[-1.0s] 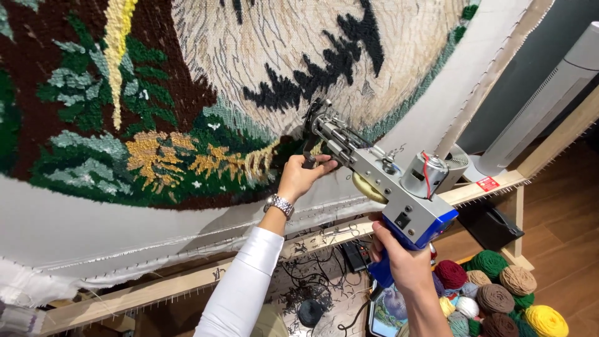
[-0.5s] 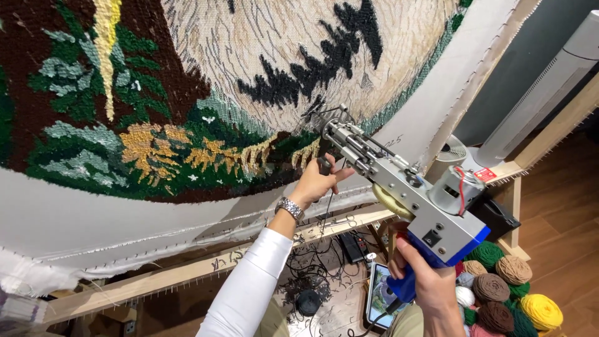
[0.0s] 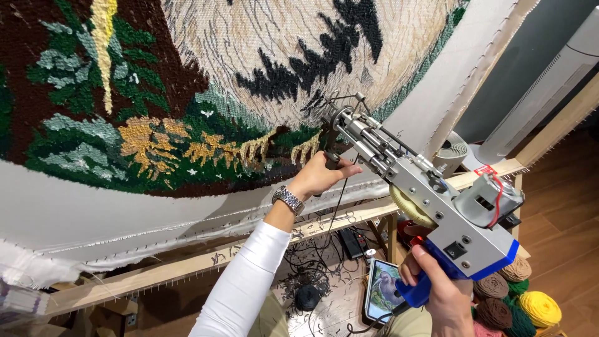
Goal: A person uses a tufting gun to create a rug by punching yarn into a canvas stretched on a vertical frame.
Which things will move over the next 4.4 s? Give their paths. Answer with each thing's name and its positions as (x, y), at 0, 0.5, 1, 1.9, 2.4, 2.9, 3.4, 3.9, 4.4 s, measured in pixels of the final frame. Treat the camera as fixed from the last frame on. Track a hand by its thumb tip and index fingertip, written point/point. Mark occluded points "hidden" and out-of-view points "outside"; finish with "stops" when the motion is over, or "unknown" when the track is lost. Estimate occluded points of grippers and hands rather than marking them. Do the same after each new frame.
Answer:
silver and blue tufting gun: (433, 204) (412, 202) (398, 189) (377, 178) (382, 172) (407, 194) (425, 201) (402, 195) (383, 180)
left hand: (361, 169)/(358, 173) (340, 185)/(343, 188) (343, 171)/(336, 172) (329, 154)/(325, 153) (332, 150)/(329, 148) (343, 167)/(349, 169) (352, 176)/(355, 178) (342, 177)/(346, 174) (335, 160)/(331, 161)
right hand: (414, 246)/(423, 243) (398, 241)/(399, 239) (384, 228)/(385, 227) (365, 212)/(373, 215) (369, 210)/(373, 211) (394, 235)/(402, 236) (407, 247)/(413, 251) (389, 236)/(392, 240) (370, 215)/(369, 221)

